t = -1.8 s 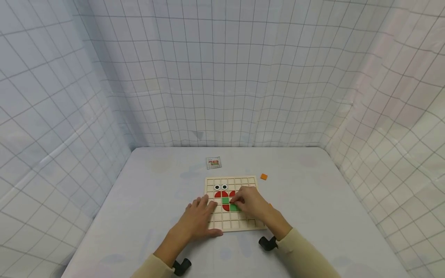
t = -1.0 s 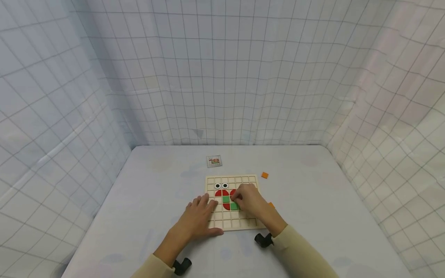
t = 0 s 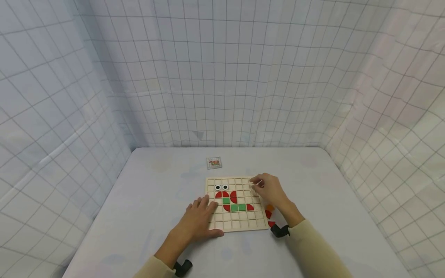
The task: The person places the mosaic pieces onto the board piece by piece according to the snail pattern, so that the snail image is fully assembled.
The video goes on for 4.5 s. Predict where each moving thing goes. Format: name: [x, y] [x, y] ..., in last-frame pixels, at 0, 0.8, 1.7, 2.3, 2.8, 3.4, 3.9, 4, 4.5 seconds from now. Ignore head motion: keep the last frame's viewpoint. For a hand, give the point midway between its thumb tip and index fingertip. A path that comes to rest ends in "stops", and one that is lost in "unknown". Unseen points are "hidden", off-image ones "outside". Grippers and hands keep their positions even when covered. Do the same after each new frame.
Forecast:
orange square tile: [264, 177] [264, 178] [265, 178] [265, 180] [259, 183] [246, 191] [241, 193] stops
right hand: [244, 185] [257, 177] [258, 179] [257, 180] [251, 184] [237, 194] [233, 195] [233, 194] [237, 193]

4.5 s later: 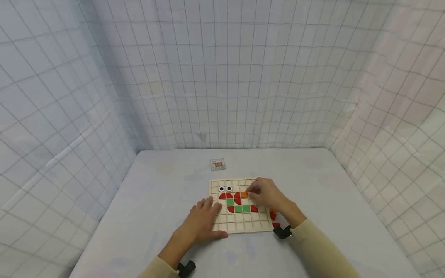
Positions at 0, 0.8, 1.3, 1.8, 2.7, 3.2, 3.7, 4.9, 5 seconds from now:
orange square tile: hidden [274, 209] [274, 206] [257, 200] [245, 201] stops
right hand: [241, 194] [267, 210] [266, 205] [249, 201] [239, 202] [239, 202] [251, 205] [265, 213] [266, 212]

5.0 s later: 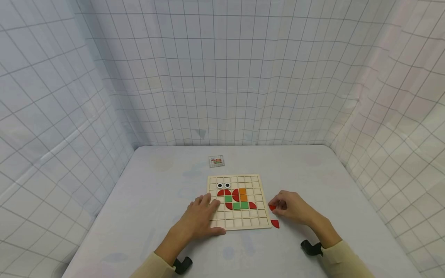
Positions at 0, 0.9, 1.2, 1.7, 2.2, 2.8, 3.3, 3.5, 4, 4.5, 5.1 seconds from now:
red quarter-circle tile: [273, 208] [273, 204] [274, 199] [268, 194] [257, 189] [251, 188] [250, 190] stops
right hand: [264, 209] [264, 206] [264, 202] [260, 193] [248, 189] [242, 188] [242, 188] [242, 189] [242, 190] [242, 191] [246, 193]

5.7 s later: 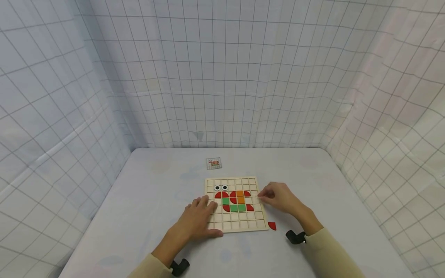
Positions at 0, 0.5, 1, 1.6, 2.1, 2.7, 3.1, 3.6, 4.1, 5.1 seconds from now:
red quarter-circle tile: [273, 225] [273, 225] [272, 225] [273, 223] [272, 216] [266, 207] [259, 202] [255, 198] [250, 198] [248, 200]
right hand: [253, 199] [263, 220] [264, 226] [265, 224] [263, 218] [257, 208] [252, 203] [247, 198] [243, 197] [242, 200]

